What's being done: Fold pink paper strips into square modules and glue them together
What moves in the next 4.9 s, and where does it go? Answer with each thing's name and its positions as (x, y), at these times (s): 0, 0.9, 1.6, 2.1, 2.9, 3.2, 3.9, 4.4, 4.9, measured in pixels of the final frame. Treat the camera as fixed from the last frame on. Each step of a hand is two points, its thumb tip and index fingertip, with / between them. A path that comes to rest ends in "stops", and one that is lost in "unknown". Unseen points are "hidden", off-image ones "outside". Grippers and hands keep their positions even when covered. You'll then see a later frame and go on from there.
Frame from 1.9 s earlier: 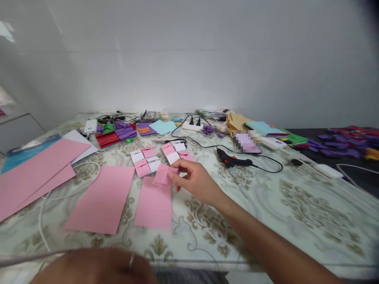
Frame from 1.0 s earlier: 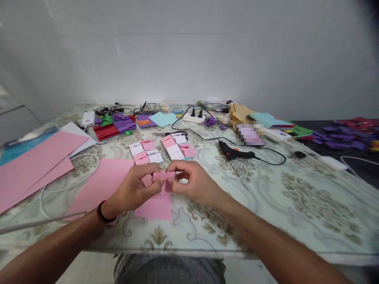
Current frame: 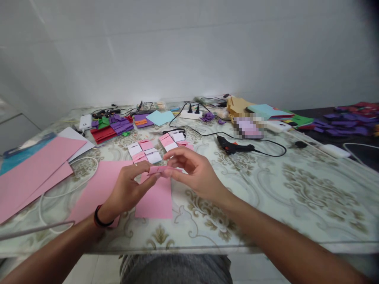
small folded pink paper piece: (159, 171) (159, 178) (157, 174) (165, 177) (160, 181) (160, 184) (160, 183) (165, 177) (157, 172)
left hand: (160, 174)/(163, 176) (160, 181)/(163, 180) (158, 174)/(157, 170) (163, 181)/(163, 185) (161, 179)/(158, 190) (157, 183)/(157, 191) (157, 179)/(157, 181) (153, 177)/(152, 178) (158, 173)/(160, 174)
right hand: (165, 170)/(166, 160) (165, 179)/(166, 180) (168, 173)/(170, 173) (164, 177)/(165, 178) (164, 180)/(165, 179) (165, 186)/(166, 184) (163, 182)/(164, 181) (168, 178)/(168, 178) (164, 179)/(167, 181)

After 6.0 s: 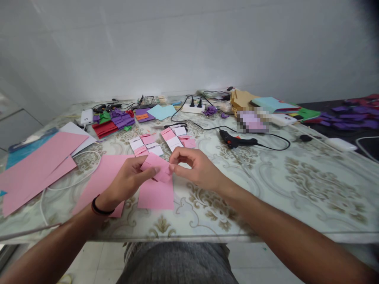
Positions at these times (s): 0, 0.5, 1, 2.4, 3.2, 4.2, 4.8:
small folded pink paper piece: (157, 167) (156, 167) (163, 163) (161, 166) (161, 159) (163, 159) (162, 169)
left hand: (161, 167)/(158, 176) (160, 170)/(155, 166) (160, 170)/(159, 152) (161, 174)/(167, 160) (154, 169)/(160, 162) (156, 169)/(148, 163) (157, 175)/(161, 175)
right hand: (169, 167)/(172, 168) (165, 163)/(164, 159) (166, 163)/(165, 148) (169, 167)/(164, 163) (167, 168)/(166, 164) (164, 165)/(172, 166) (166, 173)/(166, 173)

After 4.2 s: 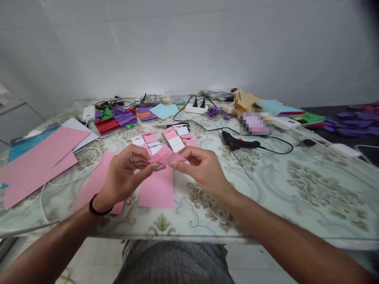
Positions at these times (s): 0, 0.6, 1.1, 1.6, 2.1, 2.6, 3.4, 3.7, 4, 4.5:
small folded pink paper piece: (166, 158) (164, 168) (162, 168) (161, 170) (160, 171) (161, 163) (167, 163) (165, 163) (166, 159) (153, 152)
left hand: (158, 168)/(151, 161) (159, 173)/(164, 174) (158, 174)/(165, 173) (159, 173)/(165, 172) (158, 176)/(163, 177) (165, 171)/(152, 149) (165, 171)/(163, 176) (164, 169)/(162, 177) (159, 164)/(164, 170) (154, 155)/(153, 164)
right hand: (167, 164)/(174, 165) (168, 171)/(169, 172) (169, 170)/(167, 172) (169, 169)/(170, 166) (169, 171)/(167, 174) (166, 166)/(168, 170) (166, 167)/(164, 169) (165, 167)/(166, 171) (166, 163)/(173, 170) (170, 161)/(168, 149)

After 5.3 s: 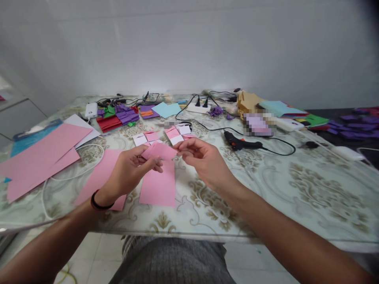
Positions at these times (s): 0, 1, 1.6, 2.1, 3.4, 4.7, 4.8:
small folded pink paper piece: (160, 151) (167, 161) (168, 162) (167, 166) stops
left hand: (162, 158)/(159, 163) (163, 163)/(164, 162) (156, 155)/(166, 163) (164, 171)/(169, 171) (163, 171)/(166, 173) (163, 169)/(164, 171) (165, 172)/(166, 169)
right hand: (176, 157)/(181, 150) (174, 161)/(174, 155) (175, 164)/(172, 167) (172, 168)/(172, 172) (169, 170)/(170, 172) (172, 168)/(174, 172) (172, 168)/(174, 172)

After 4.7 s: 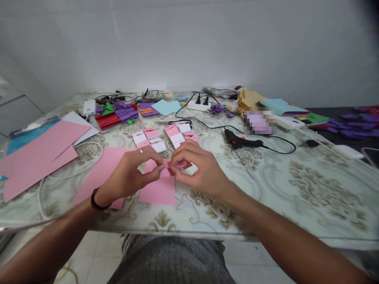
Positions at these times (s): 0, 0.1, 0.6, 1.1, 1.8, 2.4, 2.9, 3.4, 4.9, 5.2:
left hand: (163, 167)/(164, 169) (165, 171)/(166, 168) (164, 170)/(168, 171) (156, 163)/(158, 165) (165, 168)/(167, 152) (166, 170)/(171, 161) (162, 166)/(164, 147) (167, 168)/(167, 164) (164, 171)/(168, 163) (162, 165)/(163, 163)
right hand: (173, 166)/(174, 170) (173, 166)/(174, 171) (172, 168)/(173, 172) (184, 157)/(185, 163) (174, 160)/(171, 153) (179, 157)/(170, 159) (172, 165)/(169, 163) (172, 168)/(167, 162) (174, 164)/(173, 163) (175, 166)/(169, 164)

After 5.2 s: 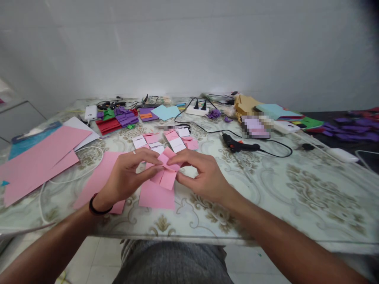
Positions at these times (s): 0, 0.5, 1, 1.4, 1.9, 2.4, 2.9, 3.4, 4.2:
small folded pink paper piece: (166, 169) (167, 163) (165, 166) (165, 166) (164, 167) (167, 164) (169, 166) (170, 169) (173, 166)
right hand: (174, 170)/(168, 168) (173, 167)/(168, 167) (172, 169)/(169, 164) (172, 172)/(172, 172) (167, 170)/(170, 171) (173, 167)/(175, 169) (166, 169)/(167, 170) (168, 165)/(169, 168) (171, 163)/(171, 160)

